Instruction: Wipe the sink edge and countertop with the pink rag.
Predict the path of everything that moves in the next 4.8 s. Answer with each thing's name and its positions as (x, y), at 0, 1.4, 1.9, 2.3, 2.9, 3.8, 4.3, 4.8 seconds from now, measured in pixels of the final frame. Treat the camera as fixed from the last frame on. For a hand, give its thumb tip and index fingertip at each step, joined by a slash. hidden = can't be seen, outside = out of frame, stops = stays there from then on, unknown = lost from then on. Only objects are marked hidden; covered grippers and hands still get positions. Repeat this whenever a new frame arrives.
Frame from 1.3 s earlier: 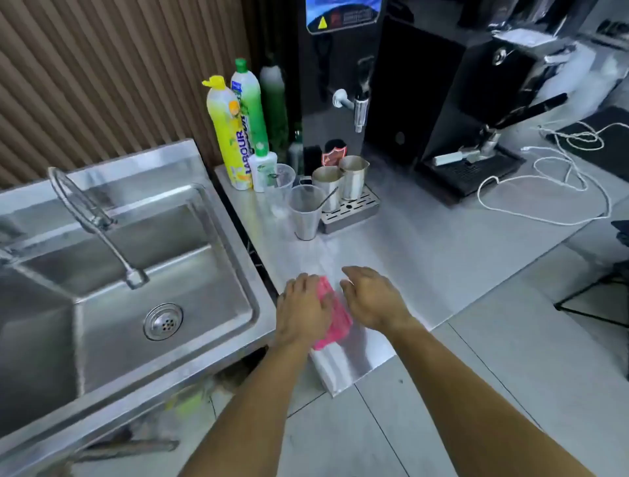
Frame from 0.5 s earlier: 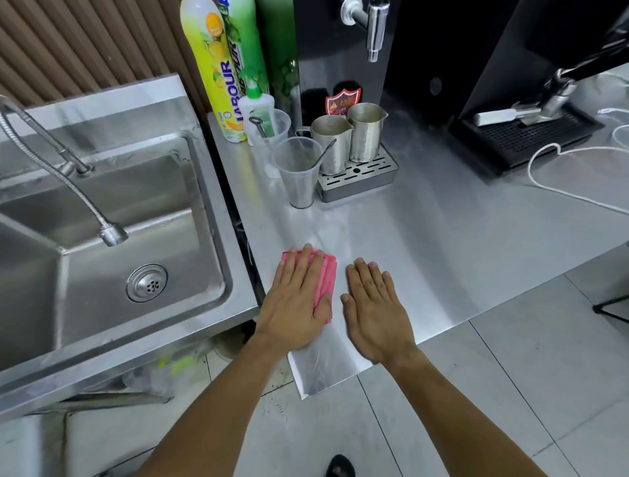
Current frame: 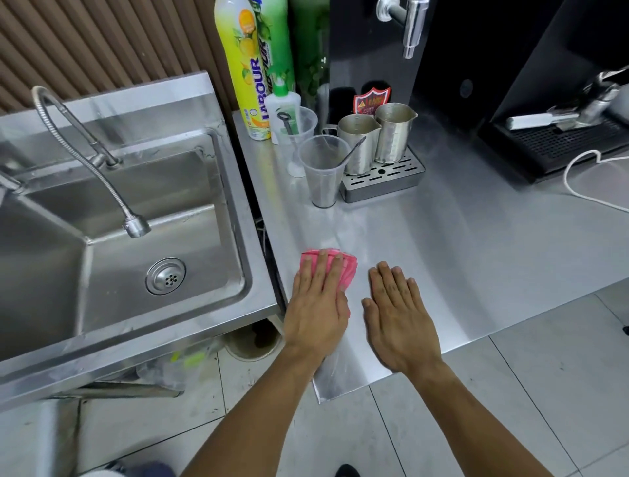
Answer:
pink rag: (332, 268) (174, 308) (109, 324) (55, 342) (24, 356) outside outside outside
left hand: (341, 289)/(336, 255) (170, 327)/(173, 300) (115, 340)/(119, 312) (46, 355)/(53, 334) (6, 375)/(19, 344) outside outside outside
right hand: (372, 301)/(377, 271) (193, 318)/(195, 284) (143, 313)/(155, 284) (110, 347)/(118, 320) (85, 361)/(93, 332) (15, 387)/(10, 358) outside outside

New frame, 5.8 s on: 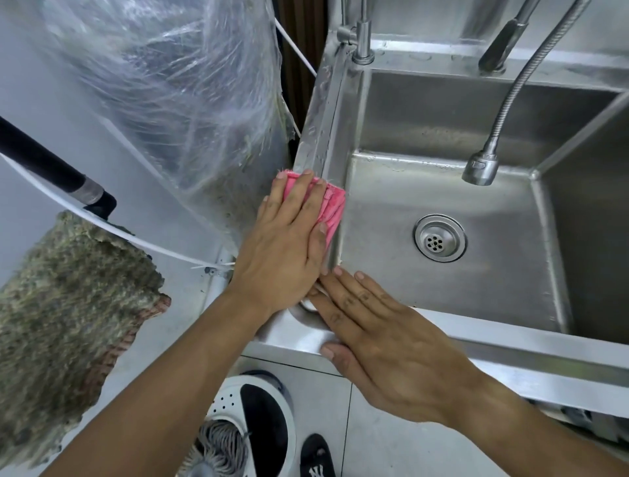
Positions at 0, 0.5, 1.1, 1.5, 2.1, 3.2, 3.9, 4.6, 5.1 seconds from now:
pink rag: (322, 205) (325, 206) (298, 244) (298, 160) (306, 110) (321, 61) (323, 54) (321, 55) (327, 55)
left hand: (318, 222)/(317, 183) (318, 219)/(322, 182) (301, 284)/(273, 238) (317, 259)/(296, 211) (323, 237)/(296, 194) (342, 174)/(323, 142) (347, 131)/(330, 99) (345, 130)/(332, 102) (346, 129)/(332, 95)
right hand: (328, 341)/(319, 285) (336, 351)/(314, 292) (292, 232)/(262, 210) (303, 157)/(303, 131) (313, 123)/(296, 103) (329, 63)/(317, 44) (325, 62)/(319, 40) (316, 64)/(317, 45) (327, 67)/(320, 47)

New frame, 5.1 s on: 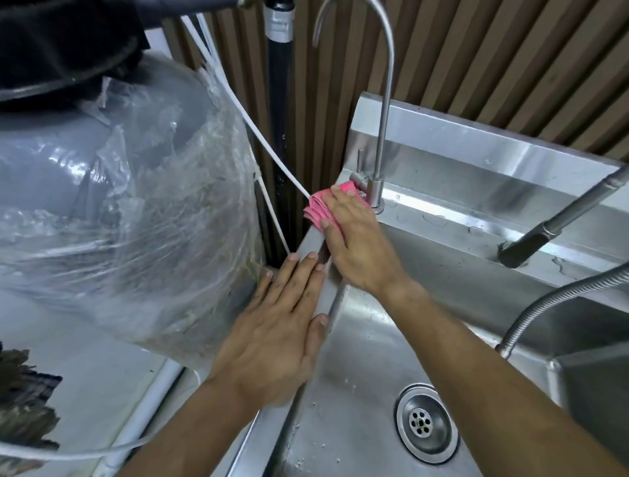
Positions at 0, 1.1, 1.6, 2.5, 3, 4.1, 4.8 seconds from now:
pink rag: (328, 204) (365, 115) (376, 124) (378, 132) (447, 137) (486, 148) (513, 163)
left hand: (321, 312)/(318, 260) (361, 244)/(356, 207) (361, 245)/(356, 208) (361, 246)/(356, 209) (369, 221)/(364, 209) (364, 218)/(359, 188) (365, 220)/(359, 191)
right hand: (325, 218)/(325, 191) (371, 151)/(359, 107) (378, 161)/(354, 120) (384, 167)/(361, 129) (421, 152)/(437, 106) (458, 151)/(501, 122) (496, 176)/(526, 141)

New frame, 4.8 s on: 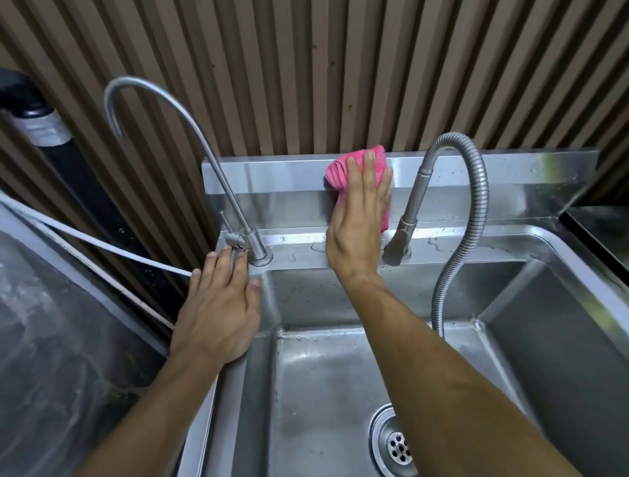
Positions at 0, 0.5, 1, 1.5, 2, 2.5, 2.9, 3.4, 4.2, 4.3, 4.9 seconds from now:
pink rag: (356, 179) (415, 222) (501, 168) (476, 166) (520, 166) (549, 157) (579, 153) (543, 160) (579, 154) (578, 163) (475, 180)
left hand: (253, 277)/(241, 249) (319, 266)/(318, 226) (374, 193)/(390, 155) (365, 190)/(383, 153) (367, 189)/(383, 152) (374, 195)/(390, 154) (378, 192)/(378, 151) (379, 192)/(378, 150) (387, 192)/(376, 151) (385, 194)/(374, 152) (378, 201)/(390, 156)
right hand: (348, 194)/(357, 158) (418, 265)/(429, 205) (500, 185)/(511, 143) (463, 179)/(485, 145) (489, 174)/(519, 146) (542, 163)/(572, 145) (572, 162)/(600, 145) (527, 170)/(561, 144) (582, 164)/(622, 148) (558, 172)/(598, 161) (479, 194)/(483, 161)

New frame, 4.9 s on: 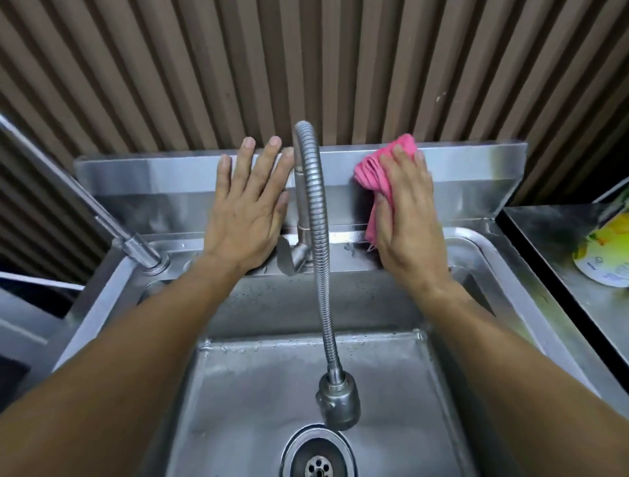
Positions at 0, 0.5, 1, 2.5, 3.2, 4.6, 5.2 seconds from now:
pink rag: (381, 177) (391, 230) (158, 345) (187, 254) (174, 255) (77, 271) (96, 293)
left hand: (285, 202)/(284, 151) (174, 284)/(164, 241) (117, 324)/(127, 280) (114, 317)/(126, 271) (121, 310)/(121, 269) (55, 397)/(62, 332) (56, 400)/(59, 333)
right hand: (386, 193)/(389, 155) (393, 234)/(391, 193) (143, 378)/(139, 297) (186, 271)/(194, 239) (184, 293)/(175, 247) (76, 284)/(87, 250) (104, 301)/(109, 283)

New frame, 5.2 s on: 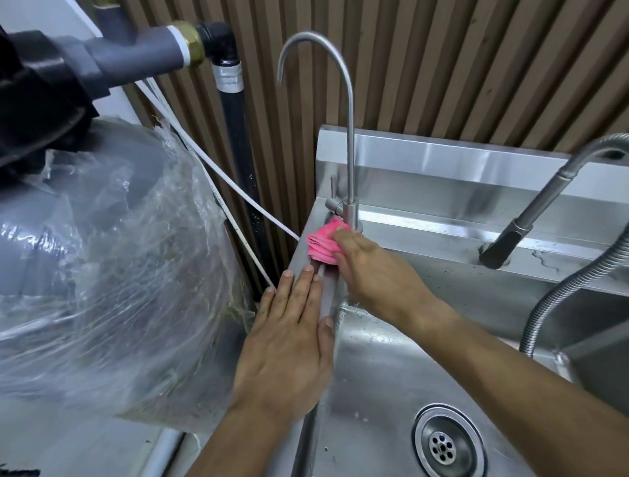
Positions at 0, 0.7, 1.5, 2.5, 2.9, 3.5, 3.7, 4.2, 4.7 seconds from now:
pink rag: (328, 242) (444, 233) (443, 233) outside (546, 249) (530, 242) (531, 233) (563, 222) (571, 227)
left hand: (325, 317)/(317, 267) (346, 247)/(335, 219) (345, 247)/(334, 220) (439, 250)/(436, 209) (442, 245)/(442, 217) (441, 245)/(441, 219) (439, 245)/(440, 218) (443, 244)/(445, 218) (443, 245)/(447, 218)
right hand: (340, 250)/(333, 236) (429, 240)/(457, 214) (424, 240)/(443, 215) outside (526, 264)/(542, 221) (550, 267)/(522, 230) (552, 257)/(517, 225) (601, 229)/(561, 201) (579, 255)/(546, 221)

